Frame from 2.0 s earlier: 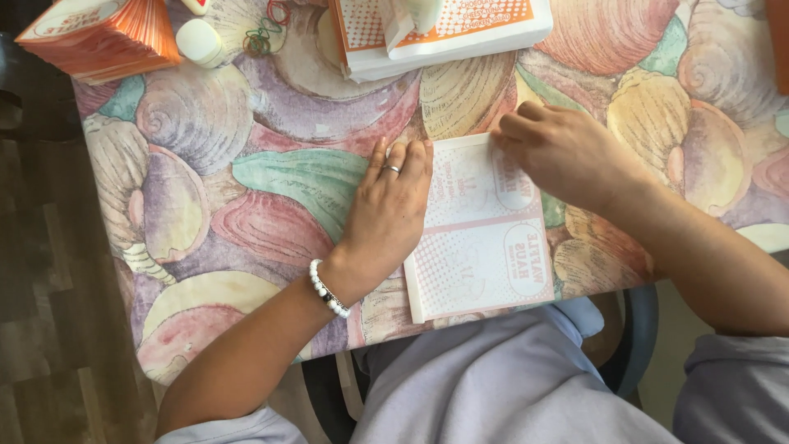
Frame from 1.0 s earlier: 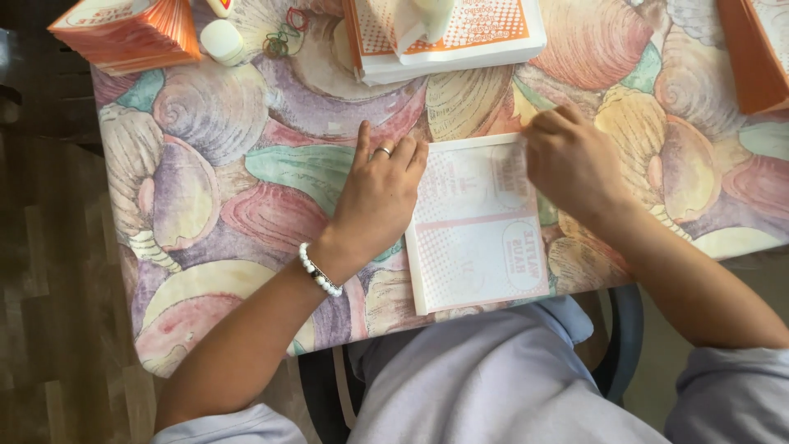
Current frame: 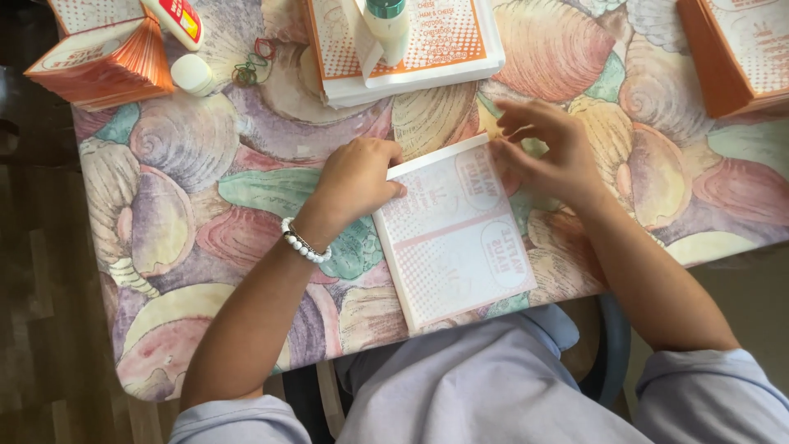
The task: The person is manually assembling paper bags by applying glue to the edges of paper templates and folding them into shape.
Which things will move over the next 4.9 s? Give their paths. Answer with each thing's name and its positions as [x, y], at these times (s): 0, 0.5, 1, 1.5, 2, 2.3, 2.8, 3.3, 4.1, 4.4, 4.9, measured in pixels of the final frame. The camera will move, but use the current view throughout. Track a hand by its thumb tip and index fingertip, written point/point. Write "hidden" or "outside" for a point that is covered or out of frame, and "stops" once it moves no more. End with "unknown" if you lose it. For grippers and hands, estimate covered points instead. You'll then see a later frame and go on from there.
orange and white Waffle Haus paper bag template: [451, 231] [481, 137] [479, 140] [471, 186] [433, 176] [441, 143] [448, 146] [442, 149] [428, 162] [422, 155] [423, 171]
left hand: [401, 190]/[397, 171] [409, 145]/[404, 131] [402, 152]/[404, 141] [388, 146]/[381, 135] [405, 141]/[408, 113] [428, 146]/[401, 86] [403, 137]/[403, 121] [401, 136]/[401, 121] [397, 137]/[394, 121] [379, 125]/[379, 116] [385, 129]/[382, 122]
right hand: [493, 149]/[496, 107] [490, 138]/[502, 121] [503, 145]/[511, 123] [525, 152]/[516, 161] [533, 218]/[501, 89] [431, 140]/[446, 63] [434, 152]/[452, 124] [454, 156]/[482, 90] [473, 169]/[498, 148] [485, 137]/[493, 104] [510, 133]/[510, 127]

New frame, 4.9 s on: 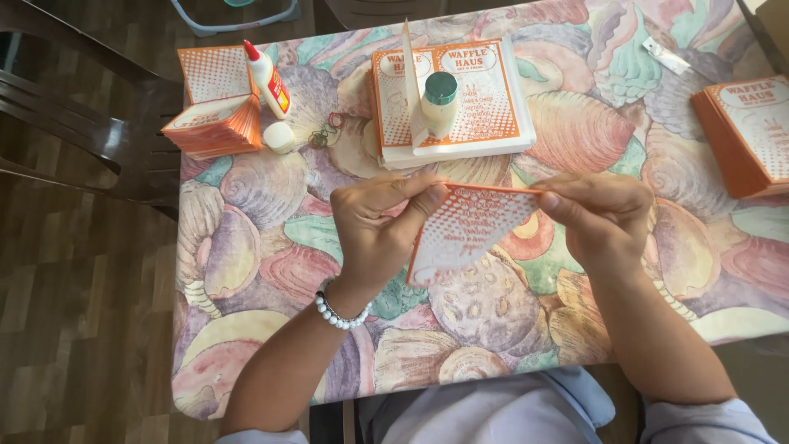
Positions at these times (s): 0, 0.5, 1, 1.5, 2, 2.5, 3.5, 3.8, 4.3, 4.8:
orange and white Waffle Haus paper bag template: [469, 224] [476, 218] [486, 186] [468, 229] [473, 231] [475, 232] [472, 230] [474, 229] [471, 229] [460, 242]
left hand: [443, 189]/[441, 184] [442, 177]/[441, 167] [424, 212]/[429, 213] [439, 264]/[445, 233] [437, 270]/[441, 227] stops
right hand: [543, 200]/[543, 195] [452, 227]/[481, 189] [476, 228]/[472, 227] [463, 269]/[459, 268] [473, 266]/[468, 270] [510, 263]/[503, 265] [496, 260]/[498, 264] [500, 260]/[500, 263] [507, 260]/[505, 261] [457, 223]/[443, 207]

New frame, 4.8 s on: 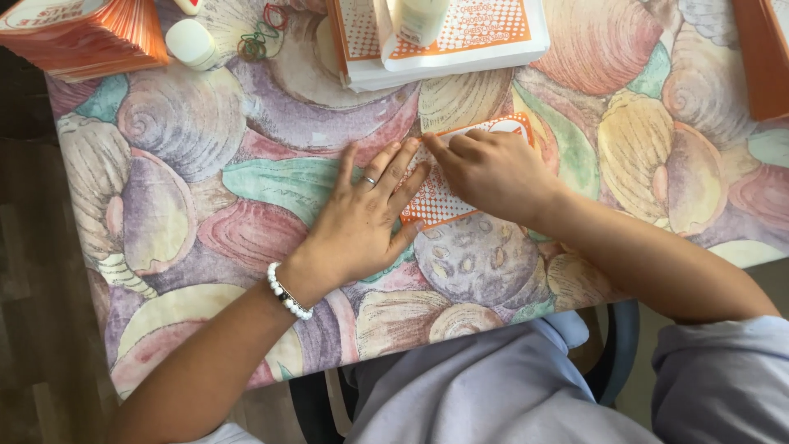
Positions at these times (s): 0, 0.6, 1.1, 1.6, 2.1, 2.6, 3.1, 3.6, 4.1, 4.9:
orange and white Waffle Haus paper bag template: [454, 185] [466, 169] [460, 169] [464, 170] [461, 171] [460, 178] [487, 203] [548, 87] outside outside
left hand: [427, 223]/[430, 165] [426, 223]/[429, 163] [419, 227]/[420, 164] [419, 225]/[420, 163] [410, 228]/[417, 165] [444, 158]/[430, 143] [514, 182]/[498, 175] [518, 95]/[503, 109] [515, 146]/[498, 156] [385, 93]/[368, 64]
right hand: [449, 160]/[431, 140] [541, 152]/[517, 142] [504, 219]/[493, 201] [520, 221]/[487, 207] [487, 140]/[459, 120] [538, 133]/[515, 119] [536, 183]/[553, 180] [526, 192]/[547, 152] outside [439, 109]/[452, 36]

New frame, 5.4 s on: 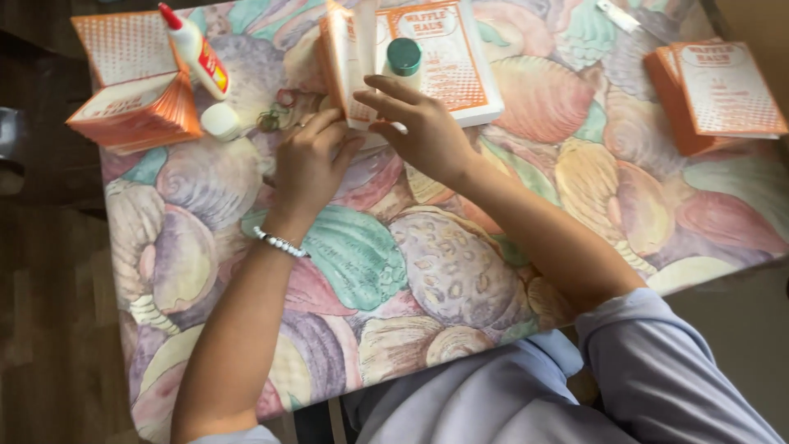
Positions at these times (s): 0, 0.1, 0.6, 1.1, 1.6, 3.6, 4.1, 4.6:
orange and white Waffle Haus paper bag template: [382, 62] [378, 63] [379, 58] [379, 62] [378, 65] [566, 306] [488, 262] [491, 255]
left hand: [363, 134]/[354, 122] [366, 126]/[348, 110] [357, 112]/[355, 112] [358, 110]/[359, 111] [360, 108]/[351, 113] [445, 220]/[443, 220] [421, 204]/[428, 199] [419, 195]/[427, 197]
right hand: [370, 122]/[358, 94] [376, 116]/[358, 94] [376, 121]/[383, 88] [370, 115]/[381, 85] [371, 121]/[370, 85] unknown

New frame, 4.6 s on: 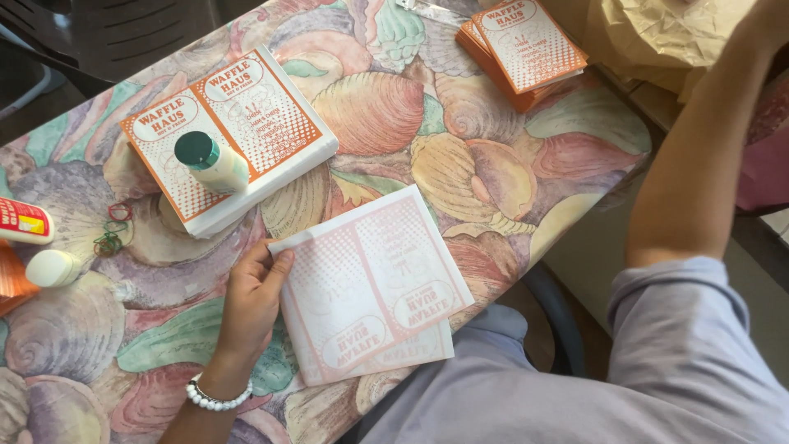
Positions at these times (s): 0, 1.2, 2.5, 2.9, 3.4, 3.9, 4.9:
orange and white Waffle Haus paper bag template: [370, 281] [266, 189] [259, 189] [267, 212] [260, 190] [266, 199] [276, 177]
left hand: [287, 250]/[298, 246] [206, 240]/[200, 220] [202, 241]/[187, 217] [202, 244]/[184, 221] [206, 245]/[188, 219] [199, 232]/[190, 209] [213, 232]/[199, 206]

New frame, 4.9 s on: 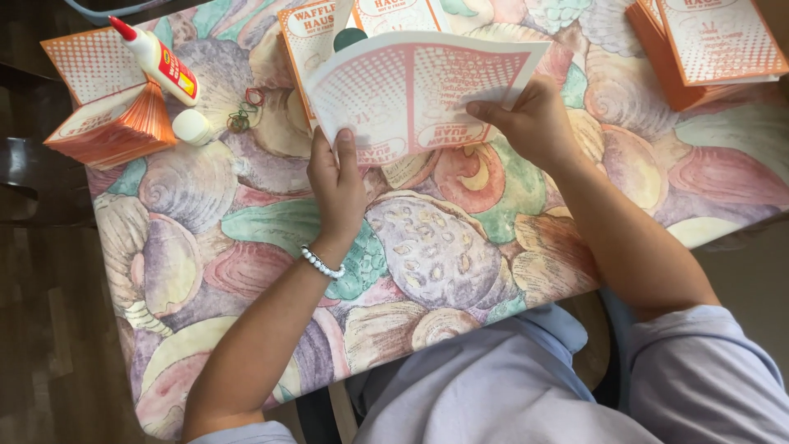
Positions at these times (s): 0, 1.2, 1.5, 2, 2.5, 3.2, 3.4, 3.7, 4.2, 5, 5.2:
orange and white Waffle Haus paper bag template: [413, 99] [467, 245] [452, 249] [455, 245] [452, 241] stops
left hand: [344, 132]/[337, 105] [373, 231]/[357, 198] [376, 196]/[379, 181] [378, 199]/[380, 195] [372, 193]/[380, 192] stops
right hand: [471, 105]/[470, 104] [414, 173]/[410, 171] [411, 190]/[399, 184] [412, 191]/[396, 178] [412, 186]/[397, 172] [424, 185]/[410, 178] [451, 167]/[439, 174] [485, 166]/[467, 167] [502, 159]/[487, 166] [508, 155]/[483, 165] [513, 153]/[486, 166]

